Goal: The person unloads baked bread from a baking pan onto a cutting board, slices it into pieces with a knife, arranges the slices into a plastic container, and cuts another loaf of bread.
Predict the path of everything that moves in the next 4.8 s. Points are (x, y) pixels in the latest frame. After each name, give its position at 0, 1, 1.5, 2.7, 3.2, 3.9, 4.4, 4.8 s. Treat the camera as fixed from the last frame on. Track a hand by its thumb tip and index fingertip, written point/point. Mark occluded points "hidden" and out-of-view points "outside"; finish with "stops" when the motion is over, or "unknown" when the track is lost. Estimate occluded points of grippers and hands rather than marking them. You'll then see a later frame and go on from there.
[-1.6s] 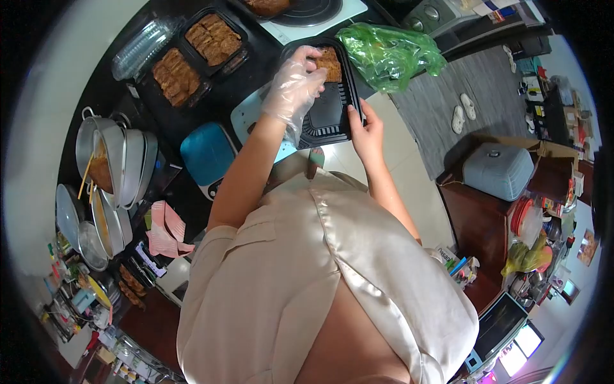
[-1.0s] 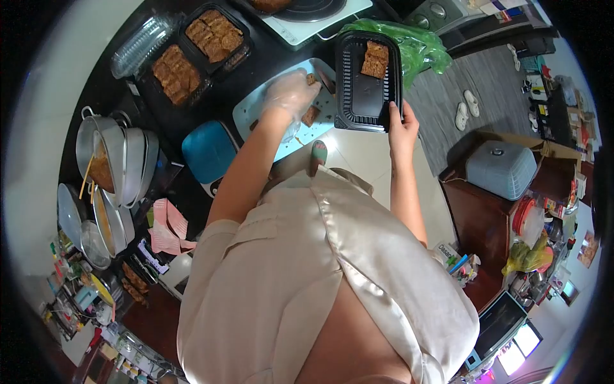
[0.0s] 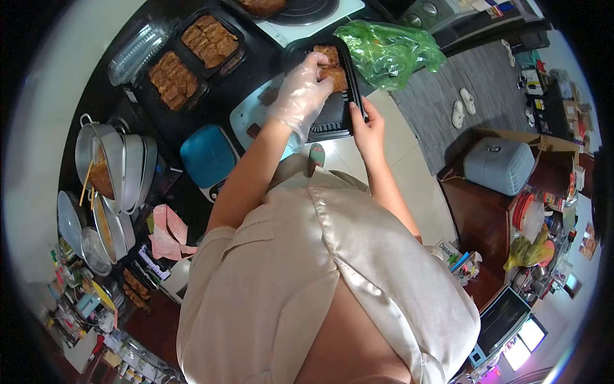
black plastic tray: (326, 92) (325, 93) (370, 82) (355, 79) (370, 83) (336, 75) stops
bread slice: hidden hidden (306, 91) hidden (267, 96) stops
bread slice: (305, 117) (305, 117) (305, 117) (305, 117) (306, 117) (359, 90) (346, 98) (344, 91)
left hand: (332, 80)/(326, 63) (339, 78)/(316, 42) (310, 83)/(301, 77) (299, 71)/(295, 68) (307, 115)/(301, 107) (351, 99)/(352, 91) (346, 104)/(340, 83) (342, 99)/(343, 83)
right hand: (352, 104)/(352, 95) (346, 105)/(345, 99) (393, 102)/(392, 95) (383, 99)/(379, 92) (397, 105)/(391, 99) (367, 95)/(361, 90) (365, 94)/(358, 90) (360, 94)/(355, 89)

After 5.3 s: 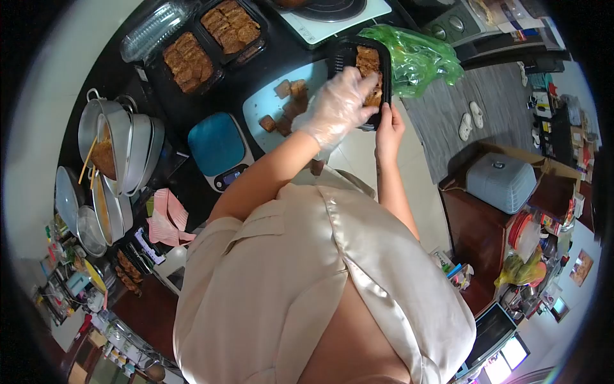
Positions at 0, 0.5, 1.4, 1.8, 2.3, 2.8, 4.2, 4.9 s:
black plastic tray: (363, 82) (375, 85) (357, 84) (356, 83) (358, 85) (359, 85) (345, 68) outside
bread slice: (282, 89) (282, 89) (282, 89) (284, 90) hidden hidden (357, 99) hidden
left hand: (372, 108)/(373, 80) (300, 98)/(294, 92) (287, 108)/(280, 106) (284, 87)/(277, 79) (302, 82)/(293, 76) (304, 89)/(300, 83) (359, 105)/(357, 94) (265, 85)/(256, 77)
right hand: (386, 103)/(378, 99) (399, 107)/(393, 102) (385, 105)/(379, 100) (383, 103)/(376, 98) (384, 105)/(378, 99) (386, 107)/(379, 101) (375, 94)/(365, 93) (394, 1)/(394, 6)

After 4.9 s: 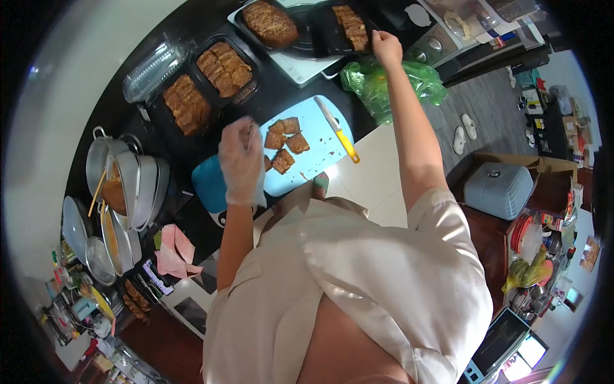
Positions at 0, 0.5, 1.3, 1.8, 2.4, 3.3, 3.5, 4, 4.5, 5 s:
stack of clear plastic lids: hidden hidden hidden hidden hidden hidden (537, 271) (541, 269) (552, 266) (542, 241)
yellow plastic bag: (526, 273) (526, 273) (526, 273) (526, 273) (526, 273) (543, 271) (543, 276) (550, 286) stops
left hand: (257, 131)/(249, 123) (258, 132)/(253, 122) (249, 127)/(258, 115) (301, 122)/(310, 107) (524, 272)/(518, 277) (557, 246)/(552, 251) (554, 249)/(550, 254) (553, 258)/(549, 261) (553, 254)/(550, 257) (551, 251)/(547, 255)
right hand: (373, 30)/(373, 35) (416, 87)/(421, 87) (379, 174)/(373, 180) (354, 247)/(358, 227) (464, 330)/(464, 325) (541, 266)/(538, 265) (529, 279)/(530, 278) (535, 277)/(539, 275) (551, 282)/(556, 279) (549, 266)/(550, 265)

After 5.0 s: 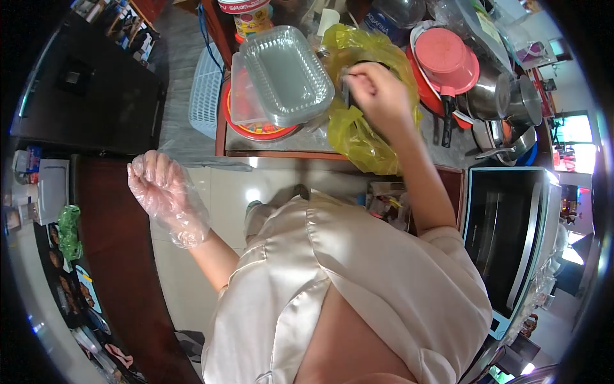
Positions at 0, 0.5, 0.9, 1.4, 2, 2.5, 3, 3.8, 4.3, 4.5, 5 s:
black plastic tray: (353, 88) (370, 105) (369, 106) (371, 99) (274, 54) (98, 300) (86, 283) (88, 271) (88, 271) (87, 274) (85, 279)
yellow plastic bag: (366, 106) (366, 106) (370, 113) (369, 112) (72, 306) stops
bread slice: hidden hidden hidden hidden hidden hidden (91, 281) (91, 281) (84, 288) (73, 292) (68, 289)
left hand: (128, 168)/(140, 177) (132, 159)/(143, 168) (138, 162)/(146, 172) (133, 165)/(144, 175) (105, 249)/(113, 251) (103, 310)/(111, 311) (85, 298)/(90, 298) (84, 281)/(82, 279) (86, 286)/(86, 286) (78, 287)/(77, 290) (80, 281)/(74, 277)
right hand: (348, 82)/(353, 74) (376, 144)/(373, 135) (370, 147)/(369, 137) (377, 128)/(382, 126) (355, 118)/(346, 90) (117, 303)/(113, 308) (83, 273)/(82, 263) (85, 268)/(89, 268) (84, 267)/(87, 266) (82, 268)/(86, 268) (81, 273)/(85, 274)

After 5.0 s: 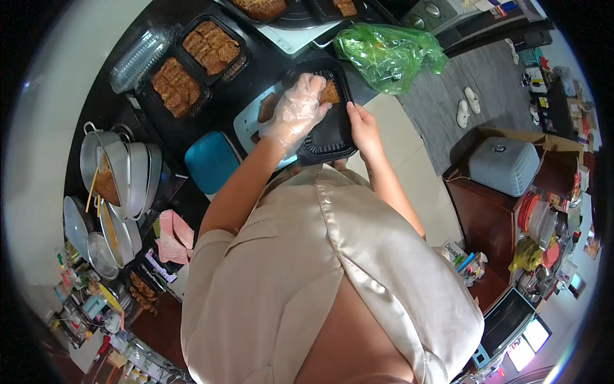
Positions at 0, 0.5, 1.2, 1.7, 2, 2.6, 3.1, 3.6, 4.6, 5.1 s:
black plastic tray: (321, 111) (343, 101) (345, 106) (328, 111) (329, 113) (351, 105) (343, 108) (343, 112) (347, 104) (332, 110)
bread slice: (328, 92) (341, 85) stops
bread slice: (285, 127) (285, 127) (278, 105) (317, 80) (316, 89) (319, 84) stops
bread slice: (286, 97) (286, 97) (286, 97) (286, 97) (286, 97) (286, 97) (286, 97) (295, 88) (335, 84) (323, 95)
left hand: (325, 105)/(324, 85) (290, 81)/(282, 75) (288, 118)/(281, 111) (314, 89)/(315, 77) (315, 97)/(312, 81) (271, 139)/(268, 129) (282, 115)/(274, 109) (299, 94)/(288, 88) (268, 117)/(257, 116) (324, 106)/(321, 95)
right hand: (349, 103)/(338, 109) (371, 98)/(359, 103) (373, 103)/(360, 107) (355, 103)/(343, 106) (358, 104)/(345, 105) (380, 102)/(366, 107) (371, 104)/(359, 107) (372, 108)/(360, 112) (377, 102)/(364, 106) (361, 103)/(348, 108)

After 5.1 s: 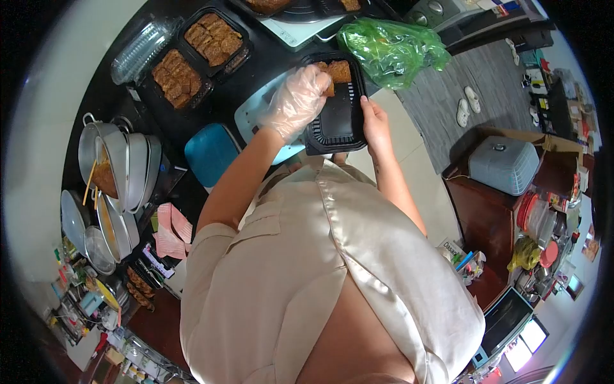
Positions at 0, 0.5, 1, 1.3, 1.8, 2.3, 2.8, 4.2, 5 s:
black plastic tray: (334, 103) (335, 104) (350, 101) (339, 101) (331, 102) (342, 99) (333, 98) (342, 99) (330, 98)
bread slice: (271, 101) (273, 100) (274, 98) (300, 90) (333, 136) (336, 128) (329, 127) (336, 129) hidden
bread slice: (277, 122) (277, 122) (277, 122) (277, 122) (277, 122) (277, 122) hidden (274, 123) (349, 122)
left hand: (326, 98)/(323, 87) (312, 85)/(314, 74) (276, 96)/(268, 92) (300, 94)/(293, 87) (329, 137)/(334, 126) (262, 120)/(258, 115) (311, 127)/(311, 118) (275, 133)/(269, 119) (348, 129)/(349, 118)
right hand: (363, 96)/(350, 102) (364, 97)/(351, 100) (379, 97)/(365, 100) (368, 97)/(355, 102) (360, 95)/(348, 100) (368, 95)/(357, 97) (363, 92)/(351, 96) (372, 96)/(359, 99) (359, 97)/(348, 98)

